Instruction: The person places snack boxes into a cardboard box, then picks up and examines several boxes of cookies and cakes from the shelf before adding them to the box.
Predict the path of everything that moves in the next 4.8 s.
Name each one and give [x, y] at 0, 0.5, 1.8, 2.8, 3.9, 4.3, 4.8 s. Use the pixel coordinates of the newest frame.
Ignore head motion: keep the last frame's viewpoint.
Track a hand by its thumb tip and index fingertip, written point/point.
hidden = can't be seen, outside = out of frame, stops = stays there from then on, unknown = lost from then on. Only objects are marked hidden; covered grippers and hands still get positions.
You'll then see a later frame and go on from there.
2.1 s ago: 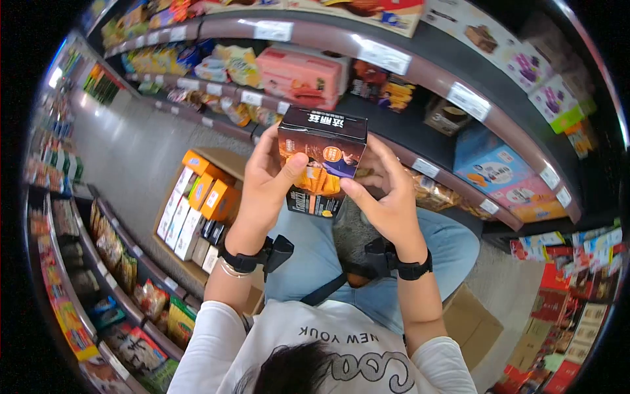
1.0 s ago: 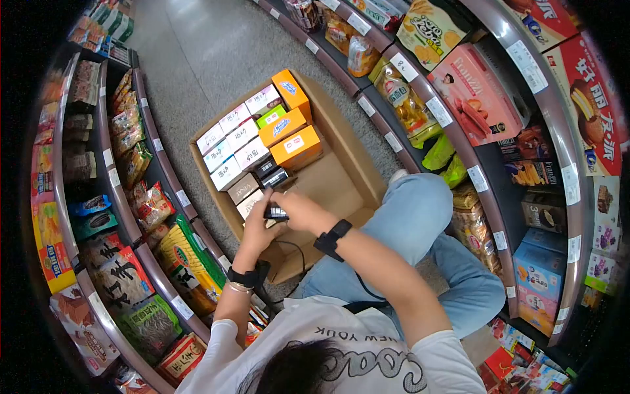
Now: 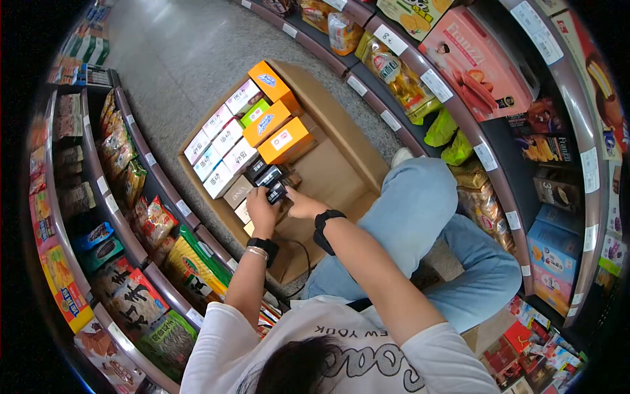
black and yellow Franzzi cookie box: [545, 148] [545, 148] [545, 148] [537, 153] [512, 215] [488, 224] [486, 231]
left hand: [277, 203]/[267, 192] [280, 202]/[270, 190] [272, 195]/[268, 193] [552, 186]/[563, 169] [540, 244]/[547, 216] [530, 247]/[529, 231] [515, 271]/[520, 230]
right hand: [291, 209]/[284, 186] [293, 213]/[289, 187] [282, 183]/[281, 175] [568, 171]/[574, 166] [551, 262]/[570, 249] [505, 282]/[515, 262] [504, 290]/[516, 274]

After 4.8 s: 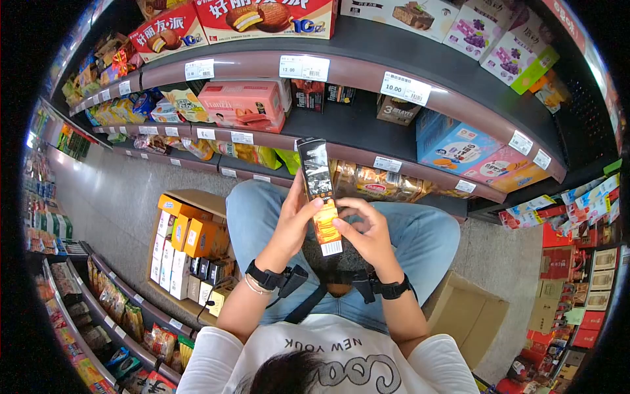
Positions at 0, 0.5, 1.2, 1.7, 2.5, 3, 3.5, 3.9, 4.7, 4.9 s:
black and yellow Franzzi cookie box: [320, 196] [324, 198] [200, 222] [170, 279] [218, 277] stops
left hand: [321, 201]/[310, 170] [314, 205]/[316, 183] [183, 258]/[173, 217] [172, 288]/[153, 270] [219, 285]/[209, 281] [222, 286]/[212, 280] [221, 285]/[211, 280] [222, 284]/[212, 280] [223, 288]/[208, 280] [222, 289]/[207, 281]
right hand: [336, 223]/[338, 201] [329, 221]/[349, 179] [204, 277]/[200, 207] [183, 282]/[167, 266] [218, 283]/[216, 267] [223, 278]/[220, 267] [222, 280]/[220, 269] [220, 279]/[219, 268] [221, 282]/[220, 263] [219, 279]/[220, 262]

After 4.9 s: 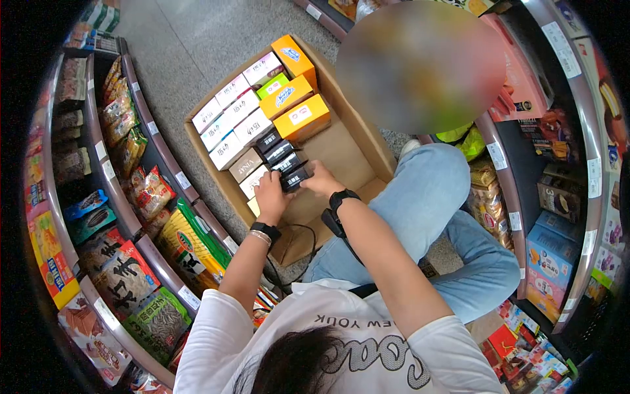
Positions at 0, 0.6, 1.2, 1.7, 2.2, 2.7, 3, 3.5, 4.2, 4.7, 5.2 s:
black and yellow Franzzi cookie box: [295, 178] [309, 194] stops
black and red Franzzi chocolate cookie box: [544, 128] [544, 128] [544, 128] [540, 134] [539, 131] [526, 208] [510, 200] [495, 219] [494, 214] [393, 173] [282, 185]
left hand: [291, 195]/[279, 177] [291, 178]/[291, 176] [540, 184]/[553, 165] [562, 143]/[562, 130] [552, 150]/[562, 128] [521, 255]/[551, 208] [525, 245]/[529, 193] [536, 235]/[538, 219] [537, 229]/[537, 204] [394, 214]/[399, 157] [289, 209]/[276, 188]
right hand: [300, 185]/[310, 163] [303, 157]/[306, 147] [547, 181]/[557, 173] [573, 147]/[579, 143] [553, 160]/[567, 155] [555, 254]/[569, 249] [539, 261]/[556, 248] [520, 265]/[533, 235] [513, 272]/[536, 236] [428, 249]/[479, 170] [292, 206]/[295, 175]

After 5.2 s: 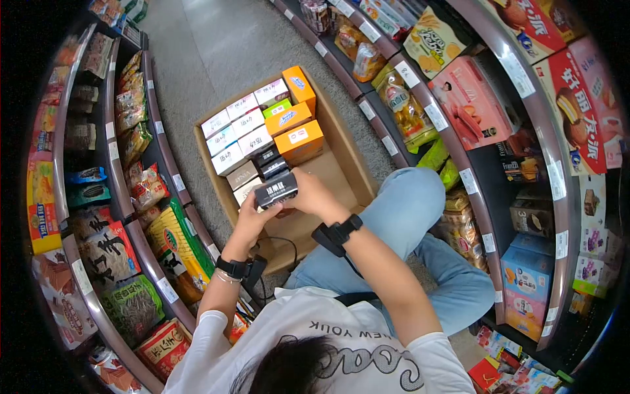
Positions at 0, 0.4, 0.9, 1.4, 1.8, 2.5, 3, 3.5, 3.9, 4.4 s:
black and yellow Franzzi cookie box: [301, 206] [301, 206] [293, 203] [286, 200] [287, 192] [281, 193] stops
black and red Franzzi chocolate cookie box: [276, 191] [279, 192] [278, 192] [302, 197] [300, 195] [285, 209] [287, 205] stops
left hand: [282, 205]/[273, 187] [285, 207]/[276, 191] [280, 203]/[272, 183] [295, 213]/[293, 217] [283, 197]/[289, 204] [278, 197]/[283, 203] [280, 204]/[279, 204] [281, 200]/[279, 202] [282, 196]/[285, 201] [285, 197]/[288, 199]
right hand: [284, 205]/[290, 179] [284, 210]/[289, 188] [284, 198]/[289, 177] [312, 208]/[315, 186] [311, 207]/[313, 186] [292, 214]/[293, 199] [289, 209]/[292, 202] [294, 207]/[296, 200] stops

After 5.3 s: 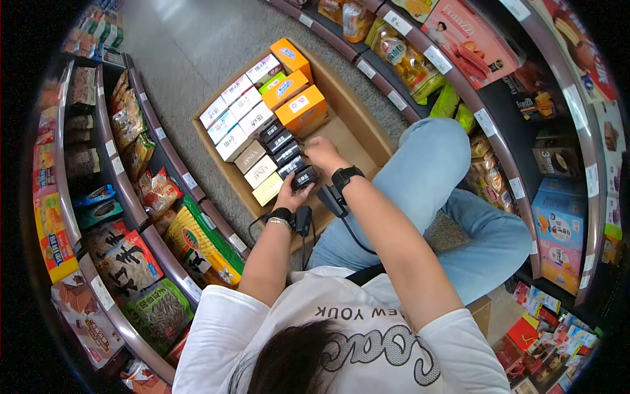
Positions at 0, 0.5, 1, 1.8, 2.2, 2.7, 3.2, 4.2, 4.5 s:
black Franzzi cookie box with yellow picture: [537, 104] [537, 104] [537, 104] [534, 110] [532, 114] [536, 134] [539, 123] [537, 109] [537, 109]
left hand: [293, 172]/[297, 172] [307, 190]/[303, 175] [437, 126]/[430, 110] [550, 113]/[551, 102] [535, 107]/[539, 90] [528, 131]/[537, 106] [519, 117]/[525, 99] [502, 95]/[507, 81] [499, 69]/[504, 51]
right hand: [308, 150]/[309, 143] [309, 133]/[310, 126] [482, 120]/[474, 106] [556, 117]/[561, 112] [550, 122]/[557, 118] [550, 157]/[567, 151] [554, 127]/[561, 126] [551, 115]/[556, 113] [539, 112]/[551, 101]

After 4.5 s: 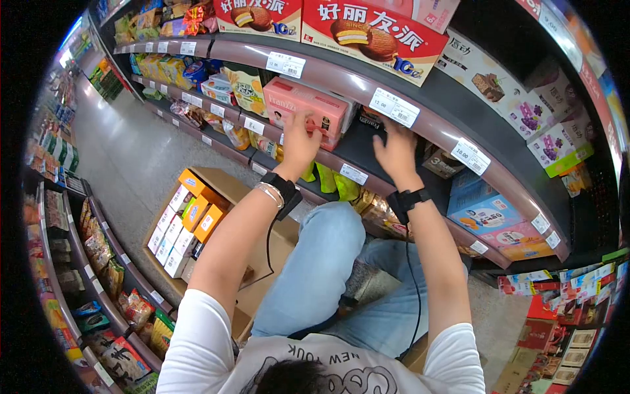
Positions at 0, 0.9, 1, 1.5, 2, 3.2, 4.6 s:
large pink Franzzi strawberry cookie box: [304, 112] [303, 117] [313, 120] [331, 166] [333, 192] [314, 199] [229, 228]
left hand: [314, 130]/[310, 112] [278, 126]/[261, 109] [283, 125]/[258, 107] [295, 158]/[293, 146] [290, 170]/[296, 169] [252, 216]/[257, 185] [210, 228]/[230, 227]
right hand: [378, 137]/[386, 117] [334, 135]/[339, 120] [342, 136]/[352, 120] [384, 177]/[402, 156] [387, 215]/[393, 189] [362, 203]/[372, 170] [232, 239]/[231, 220]

